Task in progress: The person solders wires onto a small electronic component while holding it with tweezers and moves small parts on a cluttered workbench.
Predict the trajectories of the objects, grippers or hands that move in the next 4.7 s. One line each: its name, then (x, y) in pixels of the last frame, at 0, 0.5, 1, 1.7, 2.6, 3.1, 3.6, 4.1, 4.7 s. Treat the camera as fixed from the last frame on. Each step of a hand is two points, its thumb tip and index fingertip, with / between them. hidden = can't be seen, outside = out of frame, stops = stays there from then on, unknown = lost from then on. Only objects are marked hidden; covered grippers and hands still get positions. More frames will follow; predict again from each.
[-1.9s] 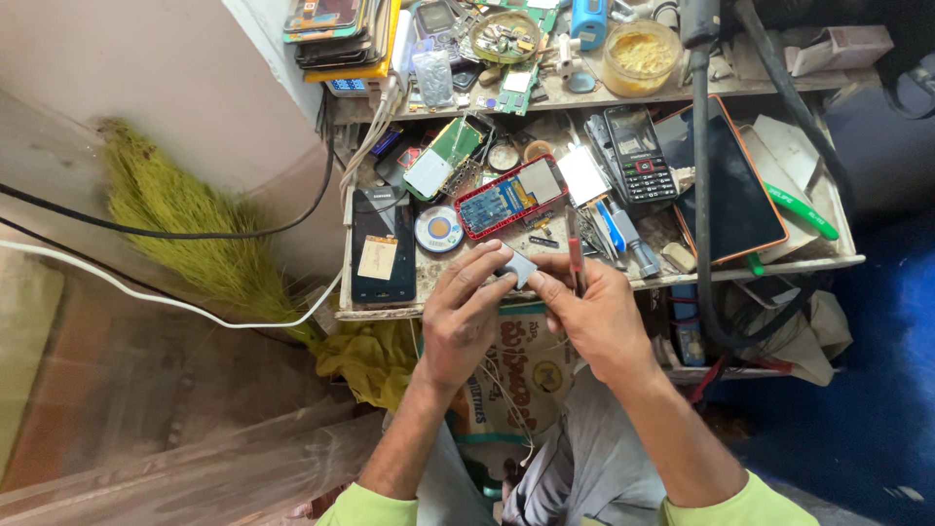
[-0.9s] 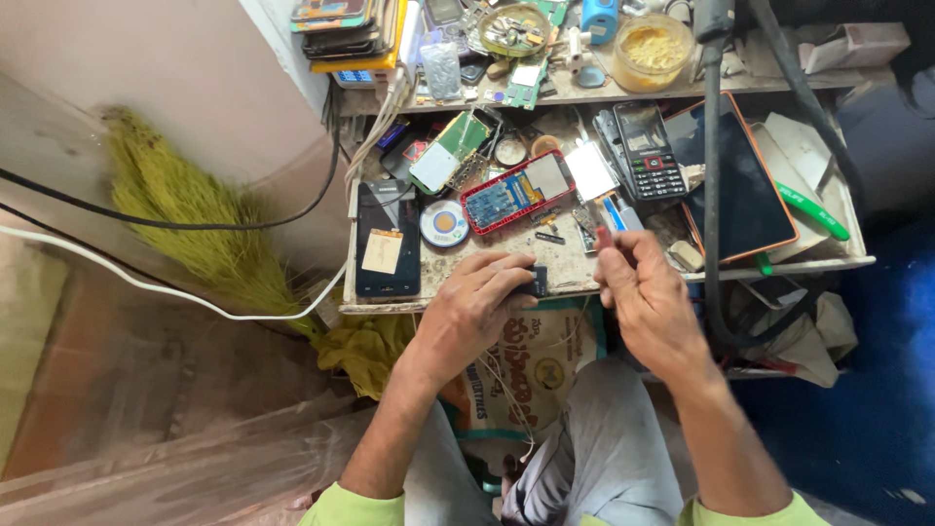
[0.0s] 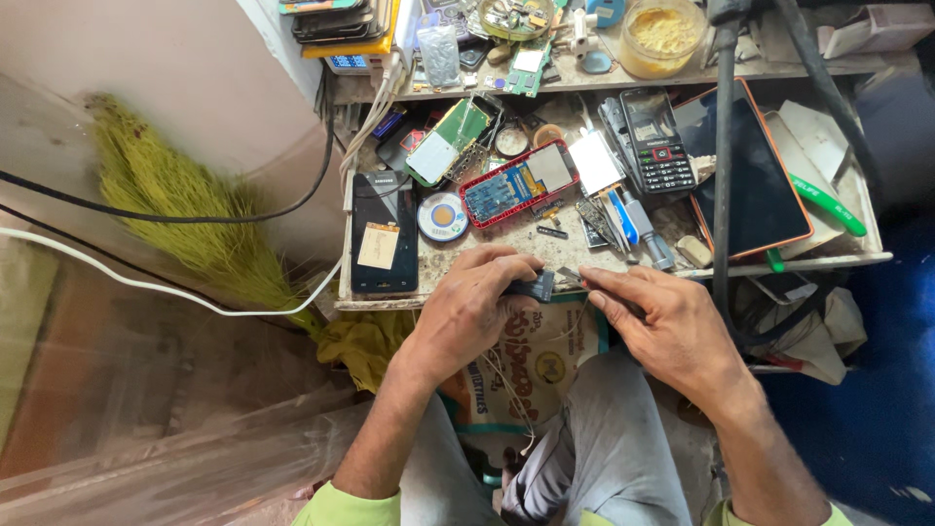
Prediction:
left hand: (528, 304)/(532, 270) (530, 304)/(531, 272) (525, 303)/(533, 270) (528, 300)/(533, 266) (530, 304)/(541, 278) stops

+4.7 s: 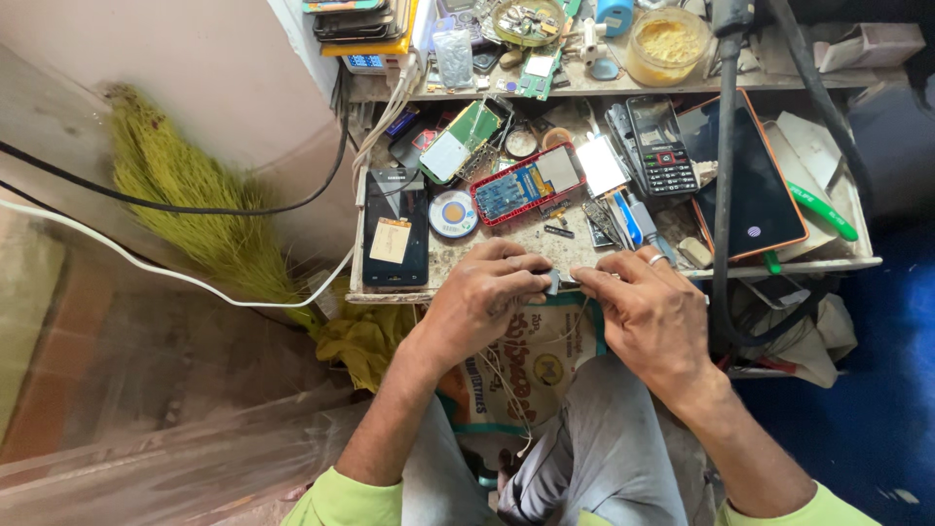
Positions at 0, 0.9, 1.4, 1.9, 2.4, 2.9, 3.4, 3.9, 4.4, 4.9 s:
black phone battery: (546, 282) (548, 280) (547, 280) (544, 277) (536, 280) (535, 279) (527, 276) (516, 278) (511, 265) (512, 258)
metal blade tool with red band: (574, 283) (576, 281) (585, 275) (563, 284) (649, 284) (593, 289) (606, 288) (605, 267) (599, 263) (604, 246)
left hand: (532, 299)/(546, 281) (527, 302)/(548, 281) (530, 300)/(545, 281) (518, 301)/(542, 280) (534, 301)/(539, 266) (537, 297)/(537, 257) (522, 293)/(537, 252) (519, 294)/(530, 253) (516, 279)/(516, 241) (514, 272)/(517, 241)
right hand: (601, 292)/(576, 268) (601, 292)/(580, 268) (565, 276)/(567, 256) (561, 271)/(575, 263) (630, 272)/(643, 281) (572, 293)/(568, 271) (549, 288)/(546, 277) (551, 262)/(544, 259) (574, 259)/(570, 275) (588, 244)/(589, 228)

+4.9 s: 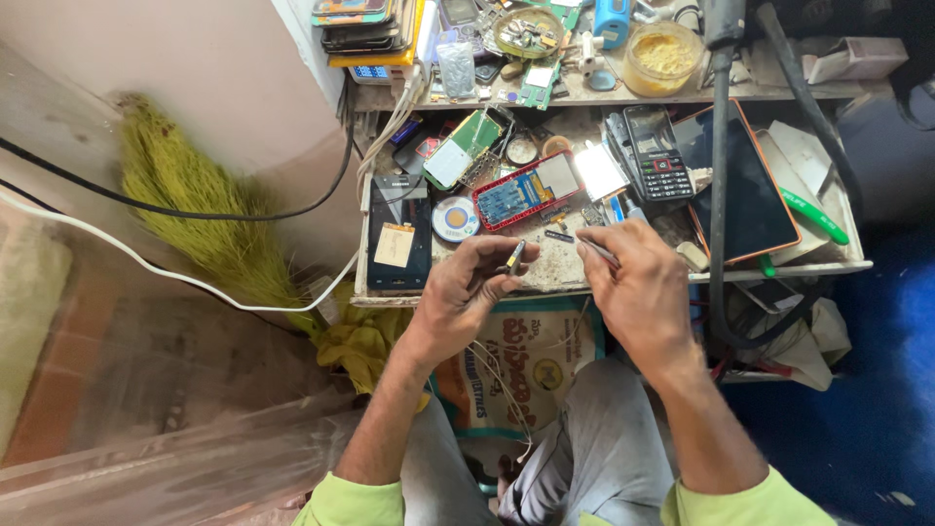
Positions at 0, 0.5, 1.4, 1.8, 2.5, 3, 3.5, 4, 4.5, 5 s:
metal blade tool with red band: (598, 250) (566, 242) (623, 224) (592, 224) (572, 246) (569, 263) (558, 282) (561, 275) (550, 271) (593, 235)
small black plastic battery cap strip: (558, 235) (554, 234) (548, 232) (527, 234) (504, 251) (504, 254) (502, 254) (506, 248) hidden hidden
left hand: (510, 275)/(513, 244) (507, 264)/(513, 247) (506, 260)/(513, 244) (508, 264)/(520, 246) (511, 267)/(515, 246) (509, 267)/(511, 252) (503, 265)/(496, 243) (501, 263)/(494, 244) (500, 260)/(497, 248) (504, 260)/(498, 254)
right hand: (582, 248)/(583, 233) (561, 248)/(570, 234) (570, 242)/(556, 226) (542, 242)/(535, 231) (520, 259)/(515, 242) (521, 262)/(514, 244) (535, 268)/(513, 248) (523, 267)/(521, 247) (538, 264)/(515, 244) (549, 242)/(531, 238)

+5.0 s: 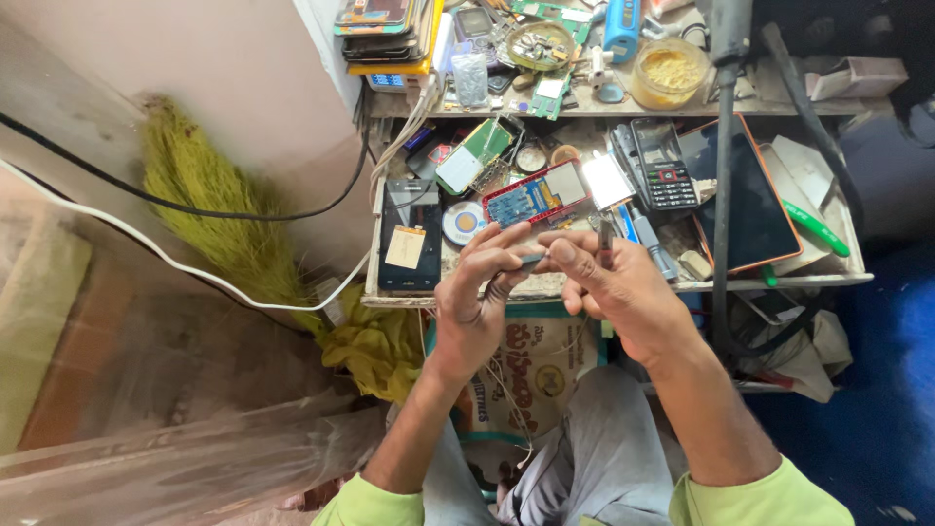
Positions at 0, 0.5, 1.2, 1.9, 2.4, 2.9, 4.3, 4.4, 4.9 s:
black phone battery: (529, 262) (533, 270) (536, 272) (536, 280) (537, 305) (551, 313) (568, 320) (569, 320) (562, 314)
metal blade tool with red band: (605, 245) (596, 260) (609, 272) (613, 298) (610, 292) (629, 298) (634, 315) stops
left hand: (518, 266)/(513, 260) (528, 274)/(510, 222) (531, 284)/(532, 230) (536, 323)/(536, 237) (550, 342)/(487, 208) (563, 364)/(527, 212) (571, 372)/(555, 284) (572, 369)/(555, 284) (561, 366)/(563, 314)
right hand: (562, 250)/(544, 246) (555, 261)/(529, 264) (554, 280)/(543, 254) (561, 320)/(547, 251) (566, 339)/(544, 268) (569, 349)/(550, 280) (590, 357)/(574, 288) (591, 355)/(575, 286) (583, 355)/(579, 267)

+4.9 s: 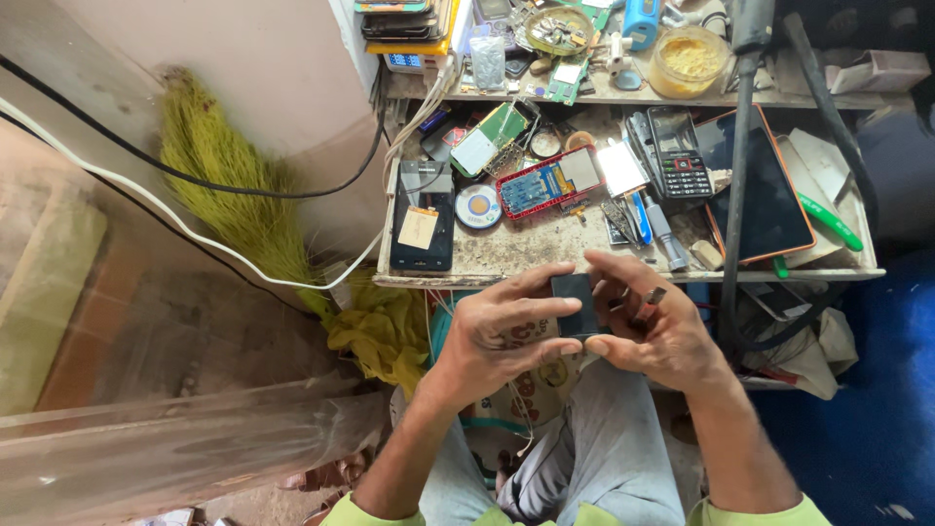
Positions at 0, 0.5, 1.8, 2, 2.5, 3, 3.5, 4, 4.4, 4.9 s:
metal blade tool with red band: (650, 304) (643, 307) (623, 291) (632, 295) (631, 297) (634, 302) (628, 305) (624, 306) stops
left hand: (572, 356)/(576, 303) (568, 349)/(553, 268) (559, 300)/(554, 278) (549, 289)/(551, 269) (536, 286)/(546, 272) (544, 302)/(552, 286) (538, 290)/(544, 280) (534, 284)/(541, 285) (536, 288)/(540, 286) (546, 301)/(549, 295)
right hand: (593, 347)/(592, 259) (583, 352)/(572, 277) (578, 305)/(571, 289) (577, 303)/(574, 300) (574, 310)/(572, 304) (575, 313)/(577, 296) (574, 312)/(568, 298) stops

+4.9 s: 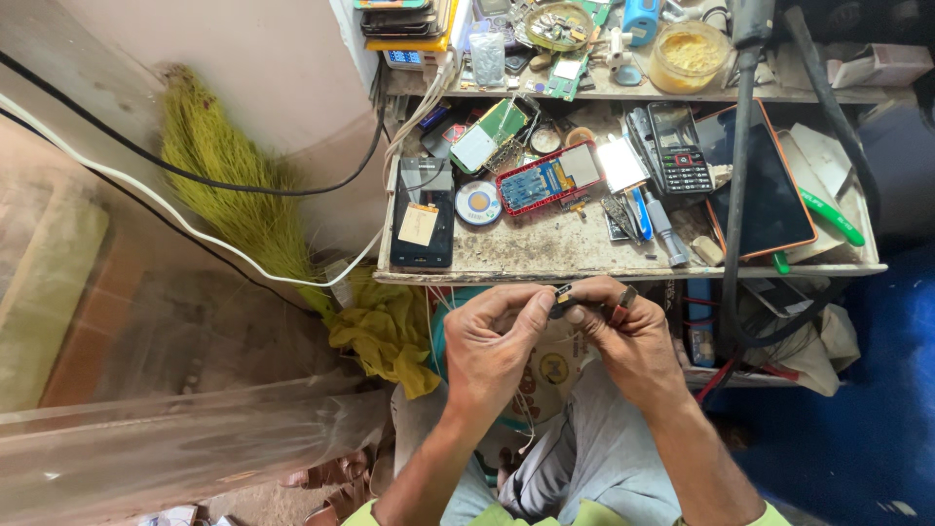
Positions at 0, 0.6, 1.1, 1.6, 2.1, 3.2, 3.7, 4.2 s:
black phone battery: (562, 302) (560, 306) (573, 308) (578, 304) (584, 303) (529, 273) (537, 276) hidden
metal blade tool with red band: (621, 308) (620, 309) (631, 314) (629, 313) (630, 304) (580, 295) (557, 283) (551, 288)
small black plastic battery cap strip: (560, 288) (551, 287) (534, 267) (524, 234) hidden (524, 239) stops
left hand: (545, 300)/(548, 294) (538, 297)/(541, 288) (522, 283)/(523, 263) (518, 243)/(516, 228) (530, 244)/(526, 223) (530, 282)/(529, 259) (532, 290)/(535, 261) (527, 293)/(537, 262)
right hand: (572, 315)/(566, 302) (575, 313)/(565, 301) (587, 313)/(576, 302) (593, 306)/(580, 301) (601, 298)/(581, 294) (579, 312)/(582, 267) (566, 314)/(568, 278) (561, 332)/(559, 284)

